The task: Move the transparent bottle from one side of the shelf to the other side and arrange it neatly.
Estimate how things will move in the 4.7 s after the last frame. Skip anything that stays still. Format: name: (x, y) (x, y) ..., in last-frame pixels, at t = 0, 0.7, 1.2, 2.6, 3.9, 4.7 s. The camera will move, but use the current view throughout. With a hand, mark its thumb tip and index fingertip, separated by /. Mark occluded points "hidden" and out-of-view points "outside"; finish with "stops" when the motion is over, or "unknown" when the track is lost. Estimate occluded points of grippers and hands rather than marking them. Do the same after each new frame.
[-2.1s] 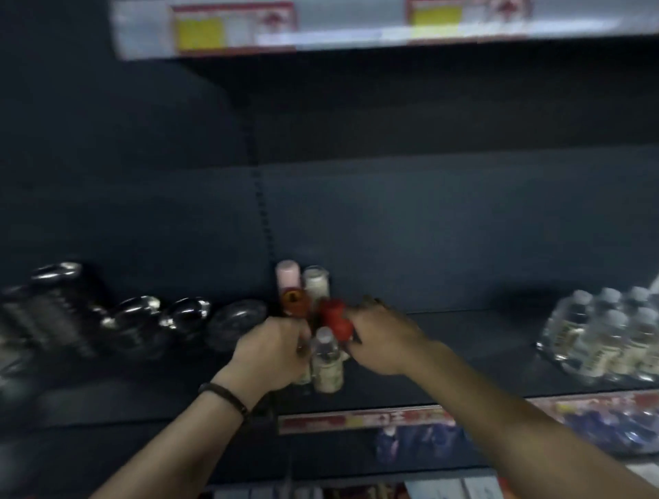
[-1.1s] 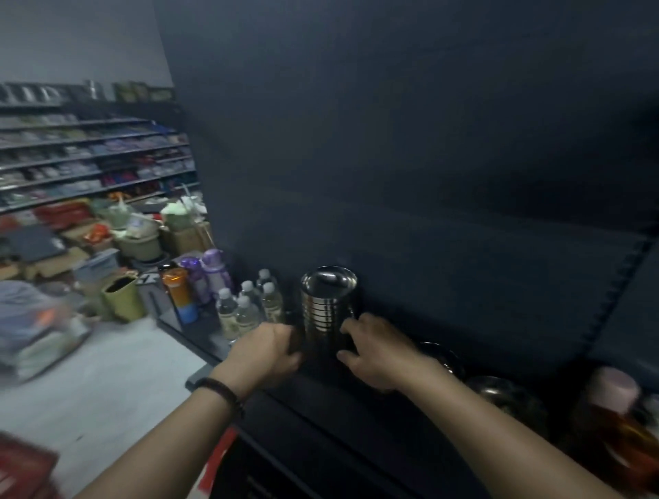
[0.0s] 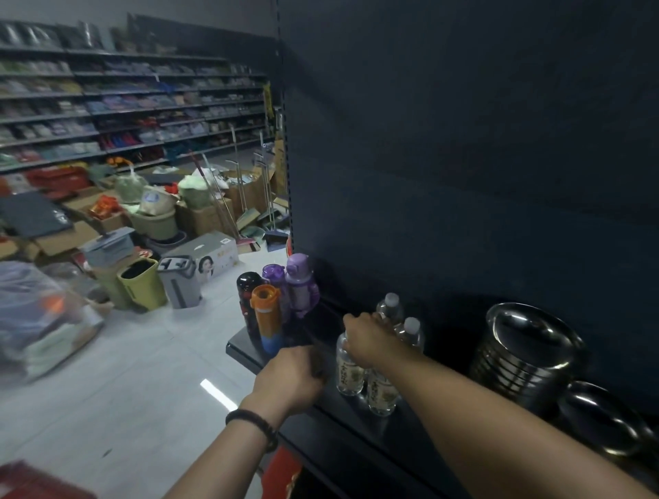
clear water bottle with cream label: (350, 364) (346, 335) (544, 408) hidden hidden hidden
left hand: (325, 372)/(319, 377) (352, 362)/(332, 321) (583, 457)/(541, 386) unknown
right hand: (348, 337)/(353, 329) (345, 300)/(356, 295) (571, 348)/(579, 339) unknown

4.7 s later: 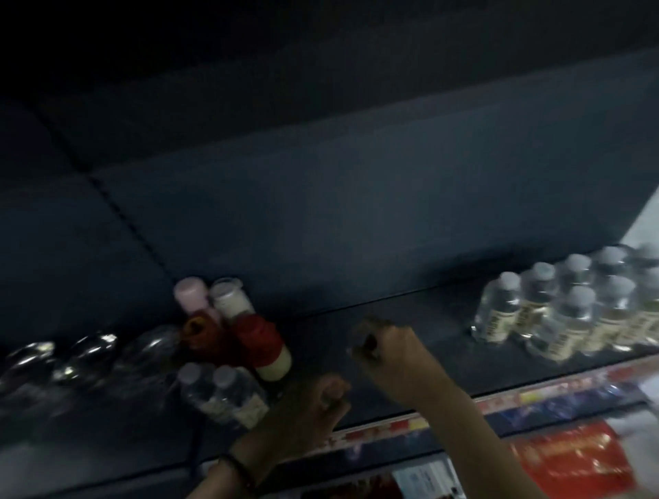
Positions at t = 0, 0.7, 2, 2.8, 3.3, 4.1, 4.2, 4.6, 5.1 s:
clear water bottle with cream label: (242, 397) (242, 405) (501, 353) (528, 334) stops
clear water bottle with cream label: (202, 391) (202, 391) (202, 391) (202, 391) (202, 391) (205, 396) (205, 397) (220, 393) (321, 352)
left hand: (348, 401)/(347, 391) (205, 419)/(209, 395) (518, 389)/(510, 345) (545, 367)/(546, 325) (420, 408)/(420, 383) (187, 433)/(176, 406) (187, 430)/(181, 396) (202, 419)/(203, 383) (307, 384)/(306, 349)
right hand: (348, 349)/(355, 339) (212, 391)/(222, 370) (507, 335)/(514, 311) (542, 317)/(540, 297) (452, 313)/(464, 296) (174, 390)/(187, 363) (175, 387)/(192, 383) (192, 380)/(207, 357) (303, 334)/(314, 326)

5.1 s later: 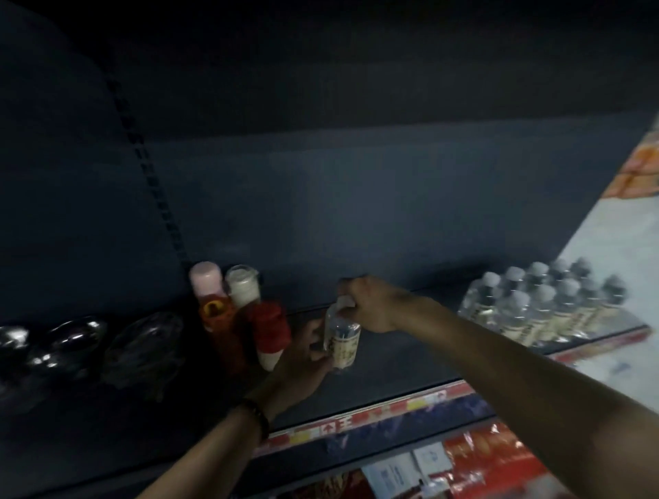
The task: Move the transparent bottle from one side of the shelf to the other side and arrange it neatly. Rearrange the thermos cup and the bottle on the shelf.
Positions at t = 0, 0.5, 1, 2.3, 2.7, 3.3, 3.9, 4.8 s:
clear water bottle with cream label: (342, 334) (441, 315) (456, 311) stops
red and cream thermos: (271, 334) (271, 334) (271, 334) (271, 334) (267, 335) (261, 350) (216, 368) outside
left hand: (336, 360)/(332, 329) (442, 328)/(442, 309) (456, 319)/(460, 297) (301, 380)/(301, 371) (242, 388)/(242, 392) (226, 402)/(225, 400) (199, 425)/(182, 371) outside
right hand: (339, 312)/(348, 305) (444, 294)/(445, 283) (461, 289)/(459, 279) (319, 342)/(322, 332) (251, 330)/(261, 293) (242, 350)/(260, 322) (202, 372)/(196, 320) outside

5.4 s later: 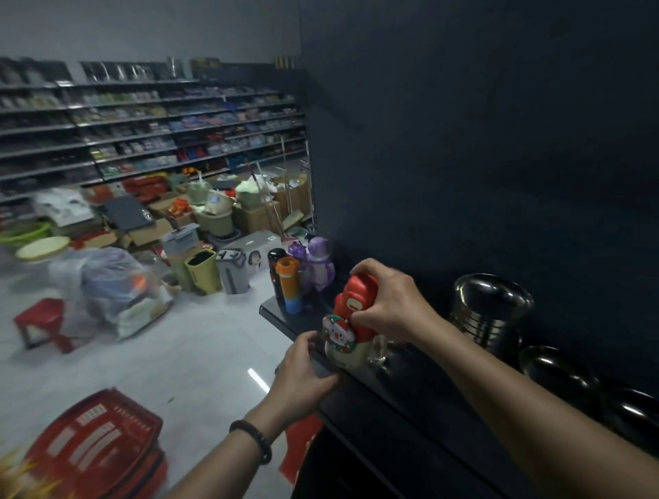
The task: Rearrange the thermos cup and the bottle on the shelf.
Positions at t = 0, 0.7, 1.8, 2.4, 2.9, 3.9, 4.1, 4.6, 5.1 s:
red and cream thermos: (350, 321) (314, 277) stops
left hand: (351, 374)/(325, 332) (304, 308)/(301, 291) (301, 315)/(304, 313) (402, 342)/(403, 338) outside outside outside outside outside
right hand: (350, 320)/(350, 274) (306, 271)/(311, 251) (306, 270)/(316, 255) (425, 356)/(441, 341) outside outside outside outside outside

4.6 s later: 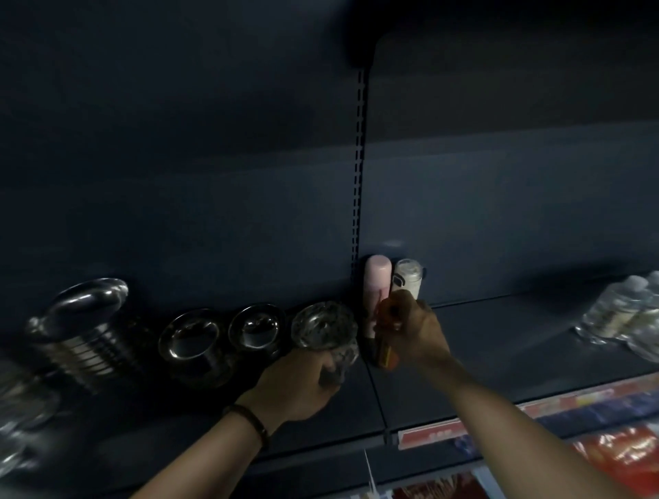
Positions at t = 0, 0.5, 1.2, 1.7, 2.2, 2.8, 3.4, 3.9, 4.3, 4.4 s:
orange thermos with yellow label: (388, 333) (230, 344) outside outside outside outside outside stops
left hand: (343, 380)/(334, 371) (183, 392)/(185, 369) outside outside outside outside outside (51, 411)/(50, 404) (281, 389)/(280, 379) (312, 381)/(308, 373)
right hand: (378, 326)/(392, 308) (178, 325)/(207, 291) outside outside outside outside outside (85, 378)/(99, 371) (355, 366)/(367, 351) (386, 355)/(396, 335)

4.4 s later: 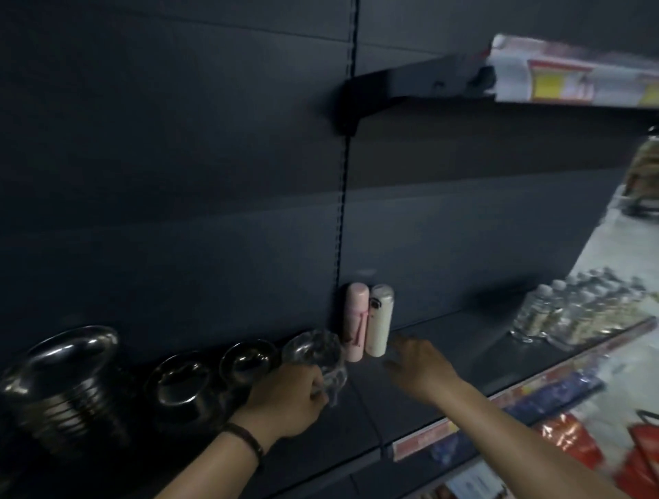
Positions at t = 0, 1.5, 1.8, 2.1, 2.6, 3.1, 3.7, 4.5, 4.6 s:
white thermos with clear lid: (379, 321) (344, 347) (217, 390) outside outside outside outside outside outside
left hand: (329, 393)/(321, 389) (299, 383)/(293, 362) (188, 418)/(177, 386) outside outside outside outside outside outside
right hand: (384, 363)/(387, 347) (331, 336)/(333, 299) (188, 372)/(203, 332) outside outside outside outside outside (45, 420)/(59, 396)

